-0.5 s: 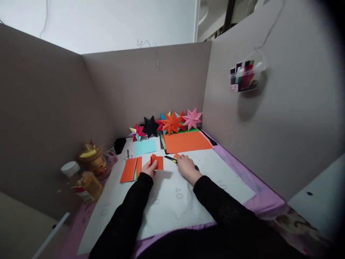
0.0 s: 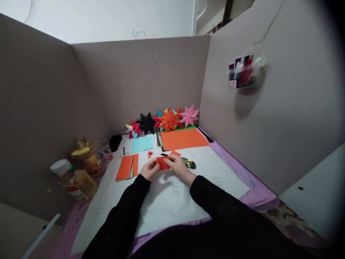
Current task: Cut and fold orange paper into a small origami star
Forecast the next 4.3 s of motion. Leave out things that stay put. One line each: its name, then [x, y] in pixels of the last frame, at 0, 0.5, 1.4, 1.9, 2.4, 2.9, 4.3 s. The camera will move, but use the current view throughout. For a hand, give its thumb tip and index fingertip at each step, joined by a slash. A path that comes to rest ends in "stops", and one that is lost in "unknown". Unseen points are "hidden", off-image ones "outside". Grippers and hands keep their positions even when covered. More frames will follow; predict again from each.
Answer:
small orange paper square: [163, 163] [159, 160] [160, 160] [158, 167] [160, 168] [157, 163] [155, 163]
left hand: [161, 165]/[162, 160] [155, 160]/[152, 162] [157, 164]/[157, 169] [154, 166]/[155, 166] [157, 165]/[157, 165] [160, 165]/[153, 156] [151, 161]/[147, 160]

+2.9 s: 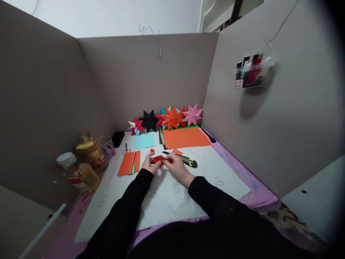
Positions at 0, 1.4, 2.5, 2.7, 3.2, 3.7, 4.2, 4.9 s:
left hand: [161, 162]/[155, 153] [152, 158]/[149, 157] [161, 159]/[157, 158] [162, 159]/[160, 163] [161, 160]/[158, 165] [160, 167]/[154, 157] [159, 163]/[157, 162] [161, 161]/[159, 156]
right hand: [166, 160]/[166, 162] [165, 162]/[162, 156] [167, 156]/[172, 154] [166, 158]/[170, 153] [167, 156]/[172, 152] [171, 154]/[173, 155] [170, 156]/[172, 159] [165, 159]/[169, 160]

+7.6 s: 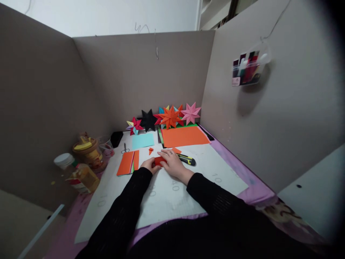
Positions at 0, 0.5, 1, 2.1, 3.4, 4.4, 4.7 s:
left hand: [161, 166]/[157, 165] [159, 165]/[156, 166] [158, 166]/[156, 166] [159, 166]/[156, 164] [156, 167]/[154, 166] [155, 166]/[155, 165] [155, 162]/[157, 159]
right hand: [162, 163]/[157, 154] [164, 164]/[164, 164] [165, 164]/[161, 160] [167, 163]/[163, 153] [163, 164]/[164, 164] stops

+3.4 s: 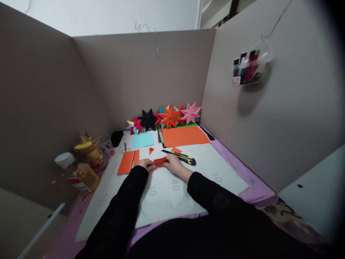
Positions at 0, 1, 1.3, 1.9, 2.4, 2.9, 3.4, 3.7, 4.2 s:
left hand: [156, 166]/[154, 166] [155, 166]/[155, 165] [155, 162]/[157, 159] [158, 165]/[153, 167] [156, 166]/[153, 167] [158, 165]/[154, 165] [157, 166]/[156, 164] [155, 164]/[154, 164] [154, 162]/[155, 160]
right hand: [163, 163]/[164, 164] [164, 163]/[164, 162] [164, 163]/[164, 163] [164, 162]/[164, 162] [166, 162]/[163, 156] [164, 164]/[161, 155] [164, 163]/[164, 163] stops

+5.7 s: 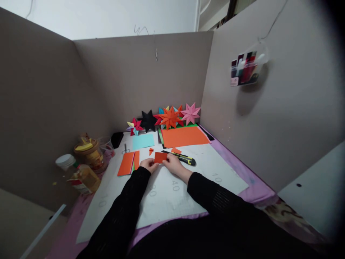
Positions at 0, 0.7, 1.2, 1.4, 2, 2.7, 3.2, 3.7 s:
small orange paper square: [161, 157] [162, 155] [163, 155] [161, 156] [156, 158] [155, 153] [156, 157] [154, 160]
left hand: [158, 164]/[156, 165] [156, 160]/[155, 159] [156, 159]/[155, 160] [158, 160]/[157, 160] [156, 158]/[152, 159] [152, 153]/[151, 156] [151, 159]/[151, 154] [153, 163]/[156, 163]
right hand: [164, 160]/[163, 160] [164, 160]/[163, 160] [163, 159]/[164, 161] [163, 160]/[163, 161] [161, 160]/[164, 163] [162, 153]/[162, 153] [161, 157]/[160, 160] [179, 158]/[177, 154]

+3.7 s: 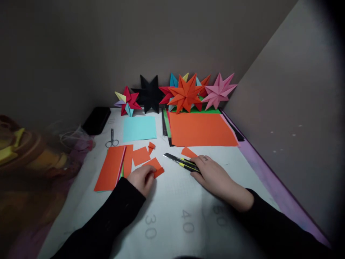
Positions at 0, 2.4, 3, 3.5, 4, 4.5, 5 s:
black and yellow utility knife: [189, 165] [163, 200] [172, 206] [172, 206] [186, 164] [205, 156] [205, 156]
small orange paper square: [155, 168] hidden [155, 170] [156, 169] [154, 170] [155, 173] [156, 187]
right hand: [195, 171]/[190, 162] [180, 195]/[164, 187] [164, 181]/[161, 175] [191, 157]/[192, 154] [188, 166]/[183, 160] [169, 164]/[164, 159] [139, 164]/[136, 156]

